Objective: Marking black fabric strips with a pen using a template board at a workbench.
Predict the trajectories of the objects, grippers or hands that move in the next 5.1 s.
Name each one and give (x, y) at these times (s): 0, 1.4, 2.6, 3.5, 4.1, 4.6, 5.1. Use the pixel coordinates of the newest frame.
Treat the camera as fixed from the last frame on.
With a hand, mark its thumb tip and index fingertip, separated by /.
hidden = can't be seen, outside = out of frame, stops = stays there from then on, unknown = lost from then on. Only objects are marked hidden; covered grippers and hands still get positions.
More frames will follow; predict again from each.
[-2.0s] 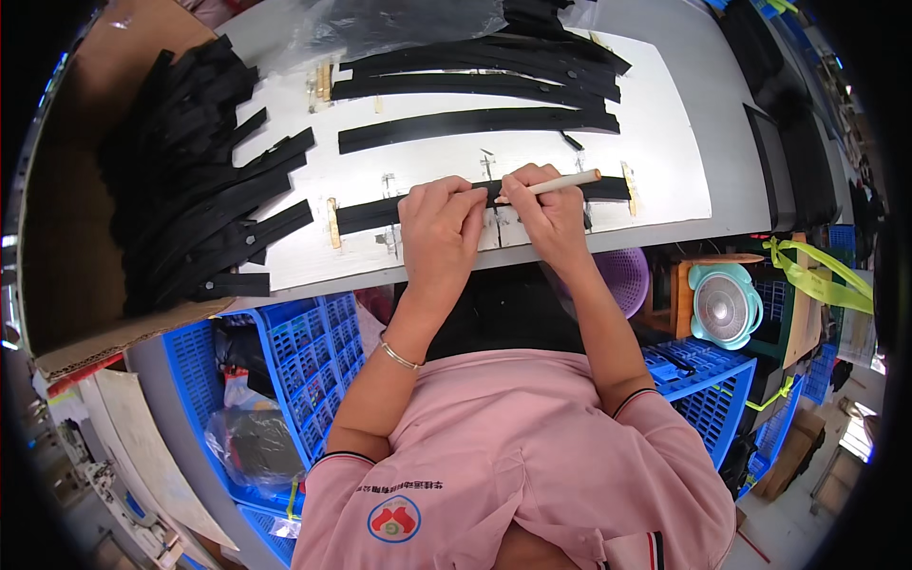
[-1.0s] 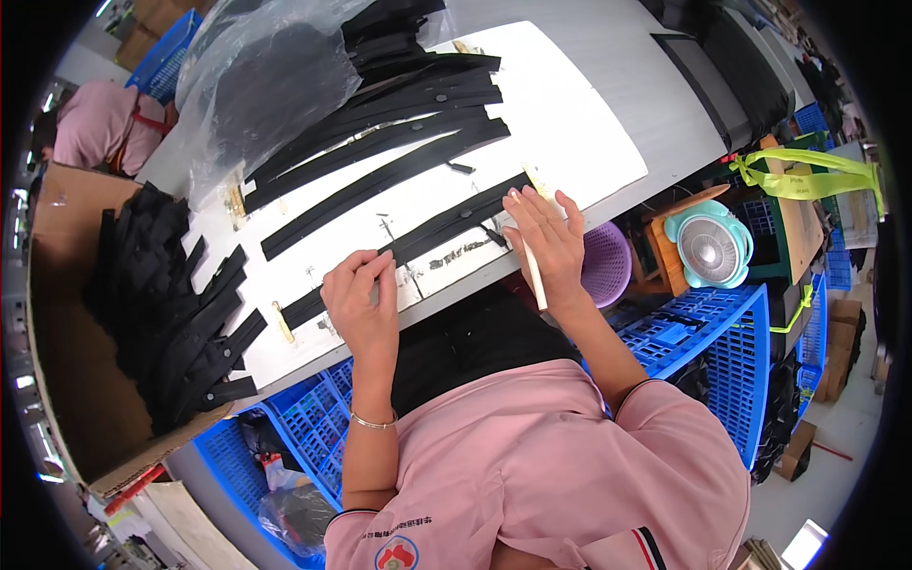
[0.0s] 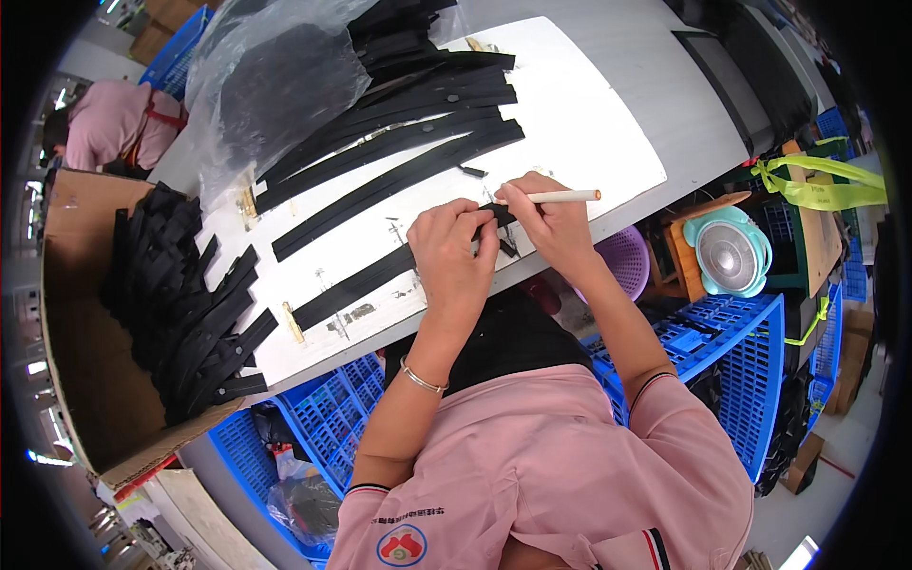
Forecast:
white marking pen: (550, 197) (580, 183) (575, 180) hidden hidden (579, 250) (584, 250)
black zipper strip: (405, 259) (406, 256) (392, 179) stops
black zipper strip: hidden hidden hidden (251, 424) (249, 436) (229, 472) (250, 454)
left hand: (489, 224)/(487, 218) (490, 251)/(477, 220) (300, 241)/(300, 233) (445, 531)/(456, 553) unknown
right hand: (506, 196)/(506, 197) (543, 175)/(530, 194) (536, 163)/(522, 156) (553, 209)/(549, 187) (560, 206)/(552, 183) (560, 207)/(552, 184) (567, 208)/(558, 188)

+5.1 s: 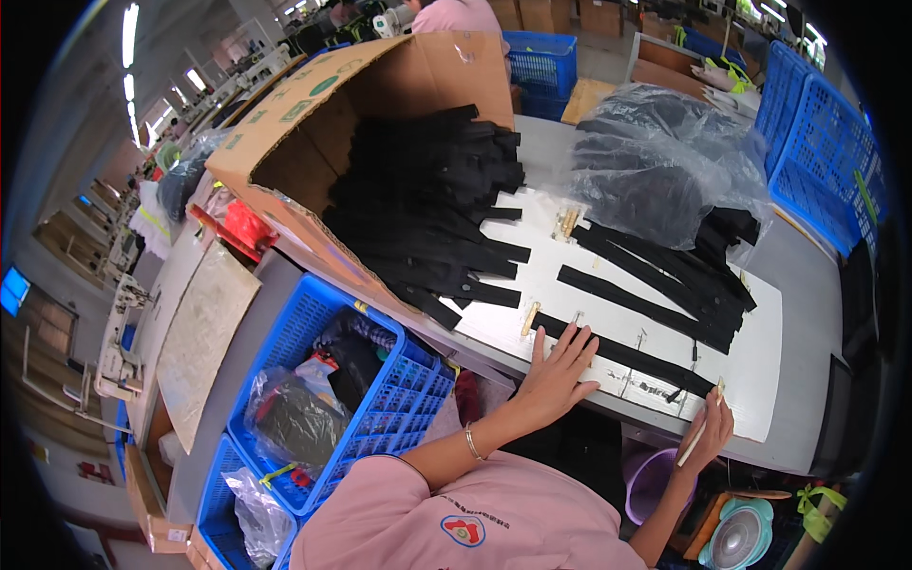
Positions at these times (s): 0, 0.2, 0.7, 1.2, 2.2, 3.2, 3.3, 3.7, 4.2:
white marking pen: (691, 445) (694, 436) (698, 443) (629, 344) (609, 345) (671, 365) stops
black zipper strip: (627, 356) (622, 349) (623, 335) (621, 337) hidden (632, 342) (632, 344) (633, 349) (630, 356)
left hand: (593, 385)/(593, 339) (586, 384)/(584, 336) (556, 375)/(555, 330) (557, 374)/(557, 332) unknown
right hand: (704, 412)/(711, 396) (702, 408)/(710, 390) (705, 412)/(712, 394) (598, 328)/(589, 327) (576, 335)/(571, 340) (650, 346)/(639, 351) (649, 347)/(639, 351) (648, 350)/(638, 355) (639, 362)/(631, 373)

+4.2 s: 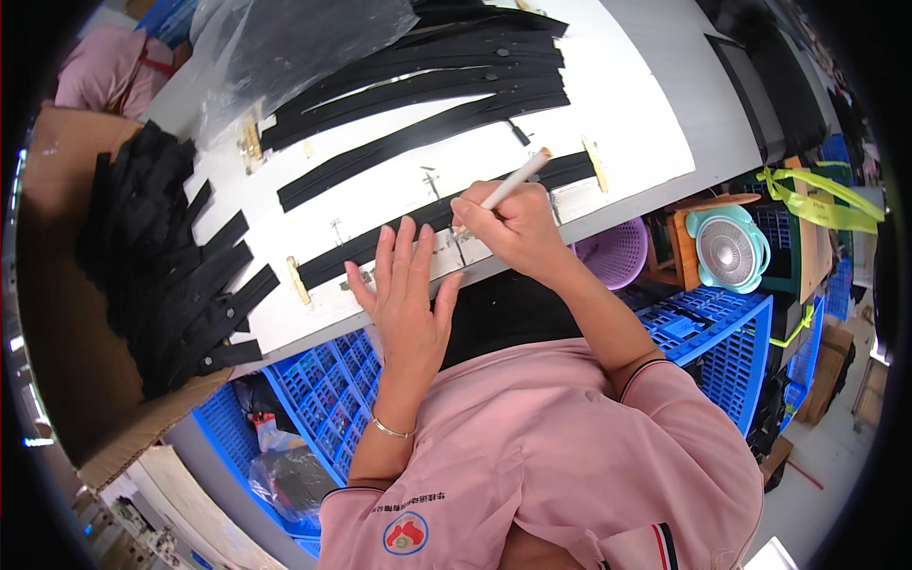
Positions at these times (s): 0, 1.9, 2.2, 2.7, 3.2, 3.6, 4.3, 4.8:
white marking pen: (507, 187) (578, 155) (594, 152) (619, 152) (615, 151) (597, 181) (611, 225) (614, 233)
black zipper strip: (442, 215) (432, 215) (418, 223) (418, 146) (426, 149) stops
black zipper strip: hidden hidden hidden hidden (214, 325) (315, 273) (439, 212) (432, 218)
left hand: (457, 278)/(427, 232) (523, 193)/(517, 179) (521, 206)/(510, 171) (475, 174)/(456, 129) (255, 296)/(243, 284) (411, 224)/(402, 208) (434, 266)/(403, 226) (382, 288)/(338, 257)
right hand: (461, 208)/(464, 225) (543, 165)/(541, 177) (558, 162)/(550, 176) (582, 143)/(569, 160) (567, 147)/(558, 161) (549, 156)/(541, 139) (590, 199)/(591, 164) (590, 182)/(578, 155)

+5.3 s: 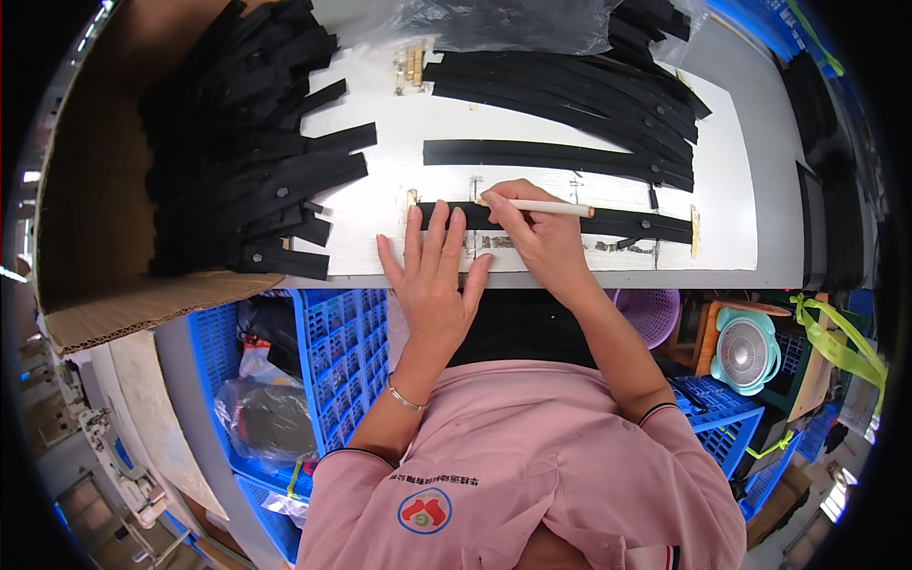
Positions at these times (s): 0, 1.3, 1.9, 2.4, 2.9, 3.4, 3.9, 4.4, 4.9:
white marking pen: (539, 207) (629, 222) (626, 217) (622, 219) (711, 229) (693, 227) (692, 230) (694, 233) (696, 237)
black zipper strip: (561, 219) (555, 219) (557, 220) (558, 219) (550, 218) (554, 218) (547, 219) (554, 219) (549, 61)
pile of black zipper strips: (577, 88) (577, 88) (577, 88) (577, 88) (577, 88) (577, 88) (577, 88) (577, 88) (626, 33)
left hand: (484, 260)/(459, 213) (479, 262)/(456, 217) (563, 271)/(558, 226) (559, 268)/(557, 229) (549, 264)/(553, 229) (635, 232)/(637, 219) (631, 231)/(632, 222) (628, 230)/(641, 186) (606, 76)/(603, 39)
right hand: (492, 200)/(485, 199) (585, 204)/(569, 214) (592, 201)/(580, 204) (585, 213)/(579, 224) (681, 213)/(664, 220) (668, 208)/(654, 213) (665, 211)/(654, 219) (664, 220)/(654, 232) (667, 221)/(656, 229)

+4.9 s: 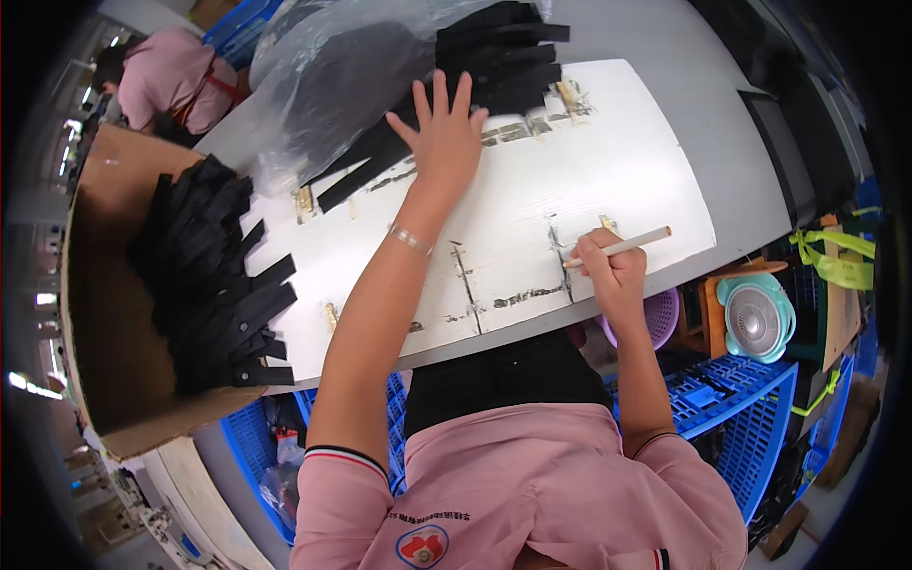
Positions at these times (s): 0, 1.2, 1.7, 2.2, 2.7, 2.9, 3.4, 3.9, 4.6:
white marking pen: (621, 247) (629, 240) (576, 313) (623, 308) (531, 298) (445, 288) (433, 293) (437, 297) (528, 259)
black zipper strip: hidden (318, 328) (432, 295) (468, 282) stops
left hand: (484, 114)/(467, 78) (403, 290)/(396, 267) (495, 322)/(472, 270) (415, 344)/(368, 308) (421, 349)/(372, 314) (426, 349)/(375, 314) (427, 350)/(377, 314) (427, 350)/(379, 314) (421, 353)/(373, 318)
right hand: (581, 243)/(574, 255) (589, 226)/(578, 229) (562, 291)/(565, 258) (611, 272)/(614, 249) (486, 278)/(474, 256) (398, 293)/(397, 289) (393, 299)/(397, 294) (399, 310)/(401, 314) (487, 257)/(482, 267)

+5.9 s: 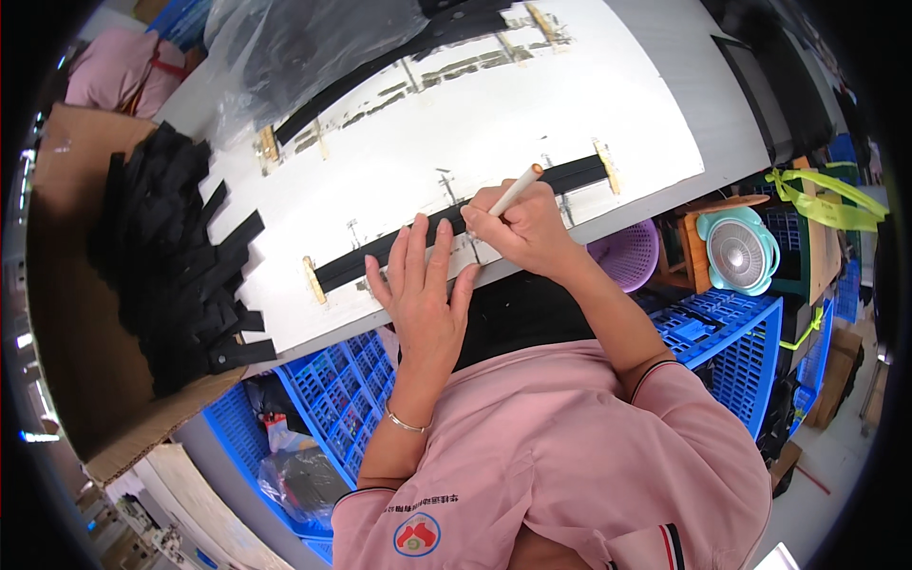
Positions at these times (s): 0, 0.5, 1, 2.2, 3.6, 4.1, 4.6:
white marking pen: (507, 197) (612, 157) (597, 162) (628, 158) (201, 288) (229, 282) (407, 160)
black zipper strip: hidden (471, 214) (475, 215) (410, 152) (374, 168) stops
bunch of black zipper strips: (192, 321) (192, 321) (192, 321) (192, 321) (197, 328) (215, 339) (216, 318)
right hand: (476, 210)/(483, 223) (572, 153)/(560, 170) (561, 156)/(553, 169) (597, 146)/(583, 162) (190, 317)/(188, 280) (224, 325)/(219, 300) (370, 175)/(354, 131)

